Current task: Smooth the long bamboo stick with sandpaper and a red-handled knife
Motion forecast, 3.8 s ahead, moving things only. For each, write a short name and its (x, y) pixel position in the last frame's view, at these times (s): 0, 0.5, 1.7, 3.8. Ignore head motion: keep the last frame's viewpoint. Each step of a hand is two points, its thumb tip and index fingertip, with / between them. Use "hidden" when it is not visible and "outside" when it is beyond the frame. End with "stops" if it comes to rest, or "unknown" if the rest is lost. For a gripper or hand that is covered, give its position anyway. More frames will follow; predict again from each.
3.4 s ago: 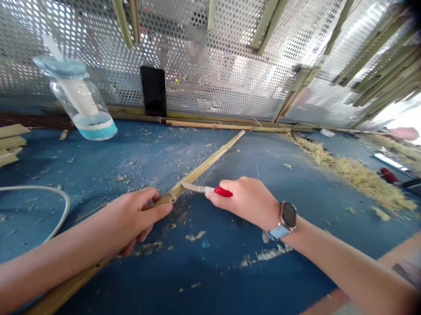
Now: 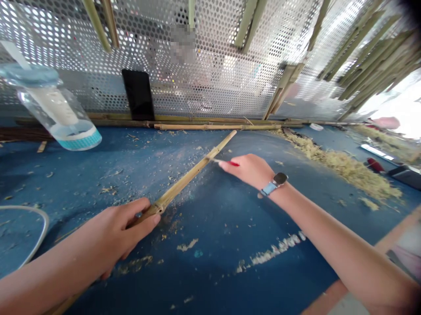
left hand: (162, 212)/(151, 225) (161, 214)/(151, 226) (161, 207)/(154, 216) (155, 223)/(151, 236)

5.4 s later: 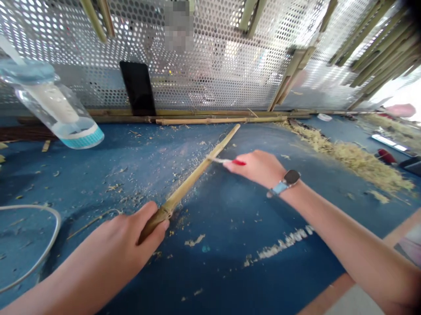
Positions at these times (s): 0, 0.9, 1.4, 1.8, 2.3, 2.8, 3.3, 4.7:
red-handled utility knife: (234, 163) (242, 155) (224, 178) (224, 174) (223, 173) (223, 175) (238, 164) (228, 172)
right hand: (220, 171)/(243, 181) (222, 164)/(246, 176) (213, 179)/(240, 187) (213, 178)/(239, 183) (213, 178)/(236, 181) (212, 179)/(235, 181) (222, 166)/(243, 175) (217, 173)/(241, 182)

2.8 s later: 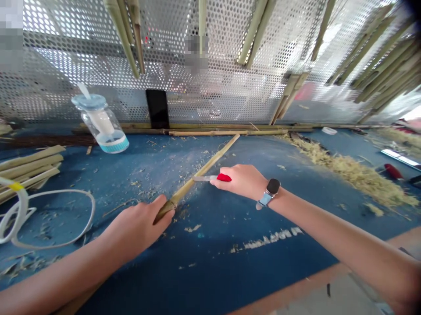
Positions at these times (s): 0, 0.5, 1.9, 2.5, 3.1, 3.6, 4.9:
red-handled utility knife: (220, 178) (235, 169) (225, 176) (217, 185) (235, 166) (245, 161) (246, 156)
right hand: (211, 180)/(230, 184) (220, 171)/(239, 180) (215, 176)/(236, 185) (214, 177)/(235, 187) (222, 170)/(243, 182) (234, 159)/(252, 172) (235, 159)/(236, 159)

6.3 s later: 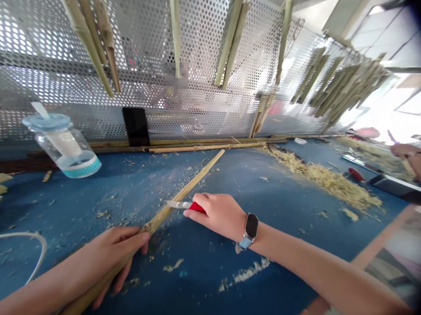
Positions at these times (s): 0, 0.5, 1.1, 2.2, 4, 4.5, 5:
long bamboo stick: (150, 228) (155, 232) (155, 232) (156, 232) hidden (178, 221) (181, 220)
red-handled utility knife: (193, 207) (192, 216) (221, 178) (212, 188) (210, 179) (186, 225) (180, 240)
left hand: (149, 230)/(145, 255) (153, 239)/(143, 258) (155, 241)/(140, 262) (153, 241)/(137, 260) unknown
right hand: (185, 209)/(198, 210) (186, 209)/(205, 212) (209, 181)/(223, 190) (201, 189)/(219, 197) (212, 185)/(208, 181) (187, 228)/(180, 224) (188, 239)/(186, 235)

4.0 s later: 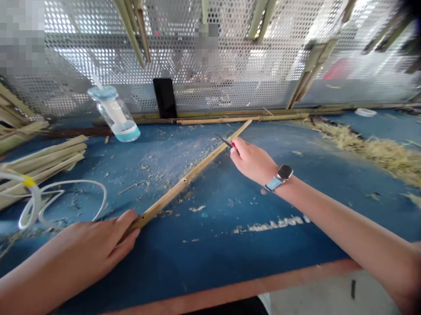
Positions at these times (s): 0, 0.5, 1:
red-handled utility knife: (233, 145) (207, 180) (202, 192)
right hand: (234, 150)/(231, 148) (208, 182)/(202, 180) (209, 191)/(207, 190)

